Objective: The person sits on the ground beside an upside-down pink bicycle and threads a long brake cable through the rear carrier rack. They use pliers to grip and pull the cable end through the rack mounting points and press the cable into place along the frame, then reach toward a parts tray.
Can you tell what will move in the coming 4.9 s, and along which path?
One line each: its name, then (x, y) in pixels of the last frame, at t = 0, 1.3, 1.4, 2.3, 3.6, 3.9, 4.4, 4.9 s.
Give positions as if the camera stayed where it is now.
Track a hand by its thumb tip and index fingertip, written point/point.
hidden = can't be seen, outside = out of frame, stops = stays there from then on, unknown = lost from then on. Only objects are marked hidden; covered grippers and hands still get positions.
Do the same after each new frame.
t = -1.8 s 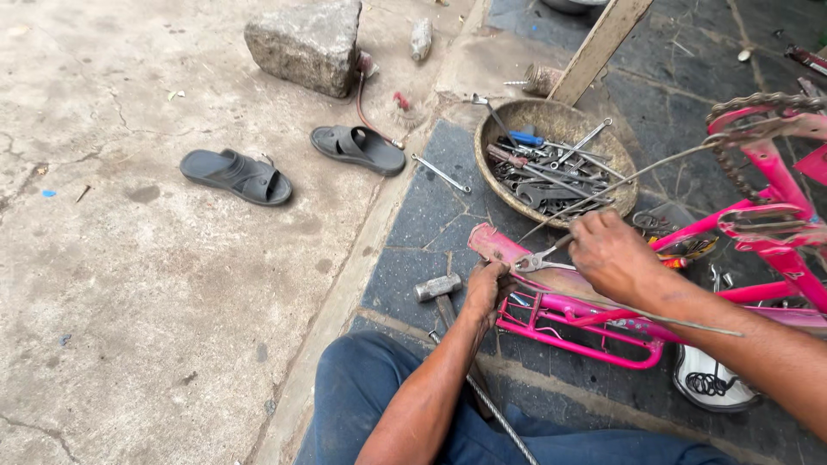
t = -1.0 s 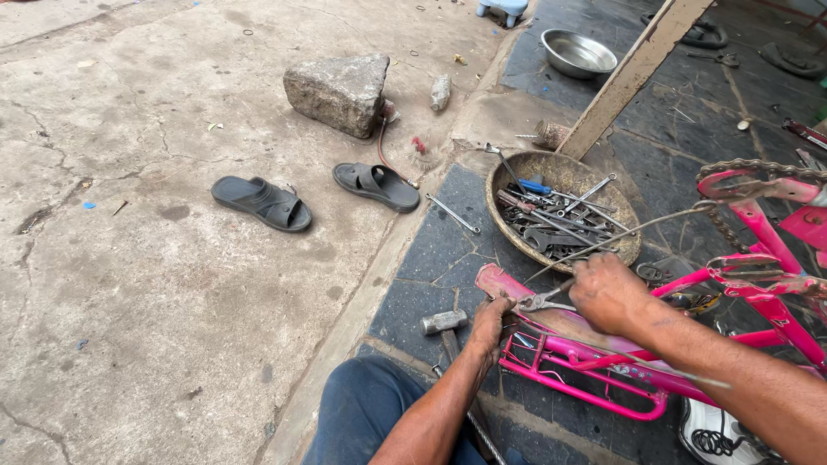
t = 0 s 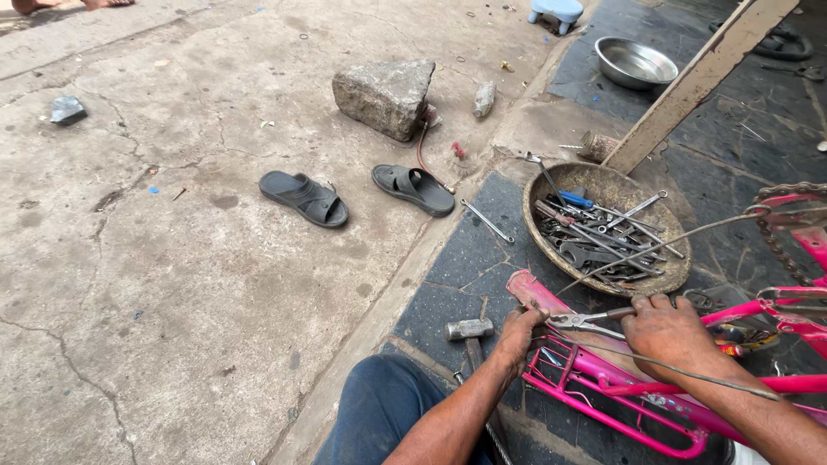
metal pliers: (584, 320) (600, 318) (608, 319) (579, 309) stops
pink bicycle: (782, 342) (784, 366) (821, 367) outside outside outside outside outside
thin metal wire stay: (659, 366) (697, 389) (695, 399) (697, 394) (690, 395) (687, 398) (683, 392) (649, 378)
left hand: (545, 311)/(546, 305) (554, 322)/(555, 322) (550, 326)/(554, 322) stops
right hand: (643, 338)/(640, 331) (667, 346)/(666, 335) (666, 342)/(670, 335) (630, 304)/(628, 289) (624, 305)/(626, 292) (625, 314)/(633, 307) (632, 315)/(639, 307) (624, 307)/(622, 288)

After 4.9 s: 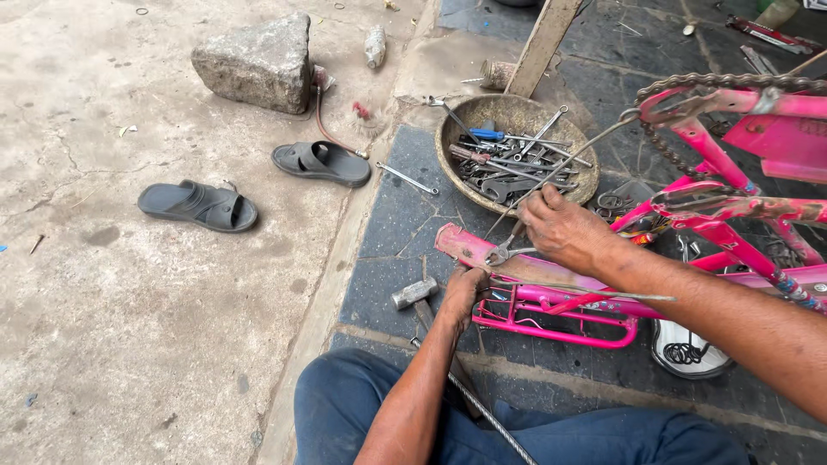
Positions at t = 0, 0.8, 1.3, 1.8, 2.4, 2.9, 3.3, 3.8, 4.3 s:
pink bicycle: (737, 232) (723, 221) (718, 249) (719, 250) (726, 246) (728, 248) (730, 249) (728, 252) (726, 262)
thin metal wire stay: (581, 291) (586, 283) (610, 289) (620, 289) (618, 283) (616, 295) (615, 296) (618, 278) (610, 302)
right hand: (545, 235)/(540, 217) (551, 254)/(556, 247) (553, 247)/(558, 239) (538, 232)/(535, 219) (557, 257)/(562, 246) (548, 238)/(548, 228) (543, 237)/(550, 229) (557, 265)/(563, 255) (551, 239)/(555, 228)

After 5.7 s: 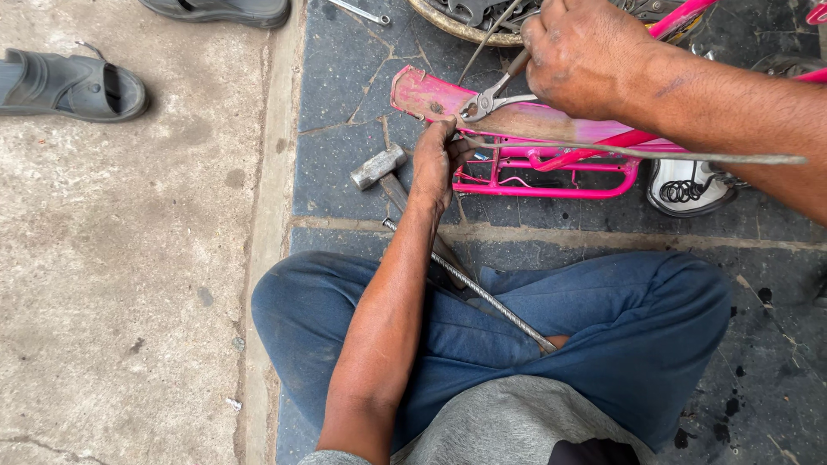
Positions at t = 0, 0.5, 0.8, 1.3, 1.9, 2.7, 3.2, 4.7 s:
pink bicycle: (737, 71) (743, 65) (778, 81) (781, 76) (799, 64) (806, 69) (807, 68) (805, 78)
thin metal wire stay: (627, 151) (628, 160) (622, 160) (630, 152) (635, 157) (639, 154) (639, 160) (637, 166)
left hand: (446, 119)/(464, 120) (452, 124)/(462, 116) (449, 125)/(461, 121) (451, 123)/(462, 123) (461, 130)/(465, 113) stops
right hand: (556, 75)/(561, 58) (551, 115)/(558, 98) (554, 73)/(559, 54) (549, 82)/(549, 59) (547, 119)/(557, 103) (540, 74)/(541, 52) (563, 116)/(575, 98) (550, 86)/(553, 69)

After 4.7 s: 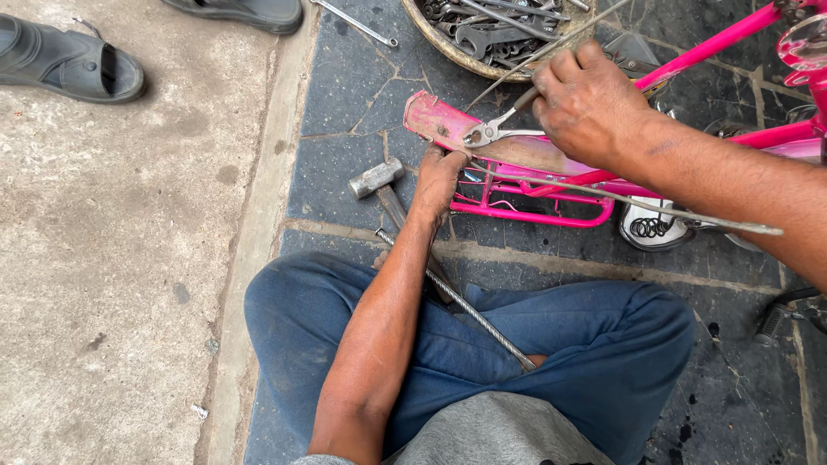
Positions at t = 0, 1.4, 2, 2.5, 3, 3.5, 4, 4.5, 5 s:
metal pliers: (499, 127) (498, 128) (517, 147) (503, 204) (509, 239) (492, 239) (480, 243) stops
pink bicycle: (762, 136) (742, 121) (744, 139) outside outside outside (807, 95) (825, 91) outside
thin metal wire stay: (620, 198) (625, 206) (603, 186) (518, 252) (534, 6) outside outside outside (504, 8)
left hand: (465, 153)/(465, 139) (464, 153)/(467, 145) (459, 148)/(457, 129) (469, 129)/(427, 75) (583, 161)/(537, 22) (597, 168)/outside (578, 150)/(540, 2) (557, 129)/(549, 4) (559, 104)/outside
right hand: (555, 117)/(557, 103) (553, 114)/(563, 100) (573, 181)/(582, 163) (551, 222)/(561, 185) (500, 278)/(489, 268) (488, 276)/(479, 271) (480, 276)/(472, 272) stops

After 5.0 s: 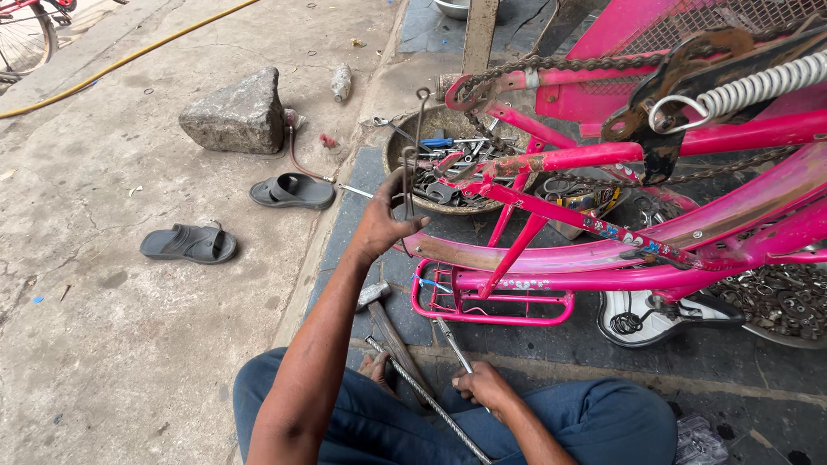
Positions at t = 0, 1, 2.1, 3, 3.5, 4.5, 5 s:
metal pliers: (456, 350) (448, 351) (452, 350) (440, 354) (448, 358) stops
pink bicycle: (659, 187) (659, 187) (659, 187) (574, 229) (580, 213) (731, 223) (701, 222)
thin metal wire stay: (412, 174) (435, 165) (431, 176) (442, 219) stops
left hand: (430, 225)/(408, 166) (450, 237)/(421, 173) (405, 93)/(427, 81) (489, 337)/(495, 307) (409, 350)/(416, 337) (366, 239)/(369, 230) (366, 238)/(373, 228)
right hand: (455, 382)/(455, 381) (452, 388)/(450, 387) (450, 381)/(449, 382) (439, 379)/(452, 378) (453, 366)/(460, 368) (605, 272)/(592, 271) (646, 286)/(608, 258)

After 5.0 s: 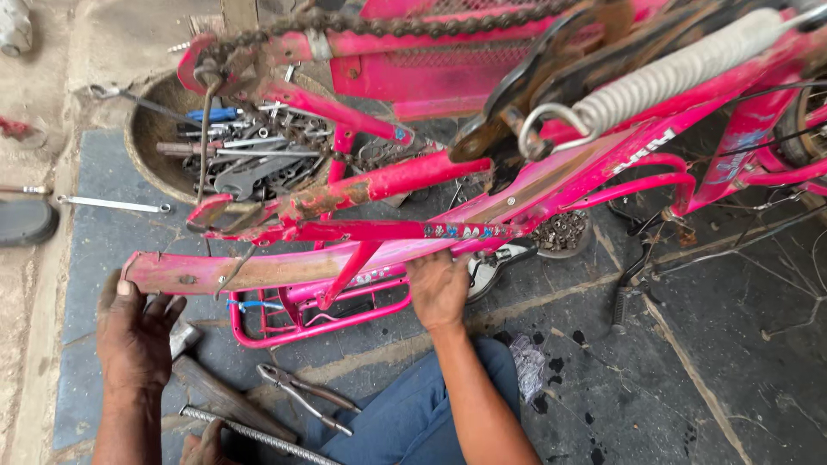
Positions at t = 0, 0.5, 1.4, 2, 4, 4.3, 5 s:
pink bicycle: (498, 174) (503, 182) (494, 180) (469, 187) (390, 249) stops
left hand: (127, 292)/(136, 268) (106, 292)/(125, 261) (96, 302)/(129, 262) (100, 308)/(129, 266) (170, 301)/(177, 297) (168, 305)/(147, 292) (132, 308)/(178, 275)
right hand: (477, 255)/(439, 233) (478, 260)/(447, 235) (583, 162)/(586, 141) (532, 183)/(538, 168) unknown

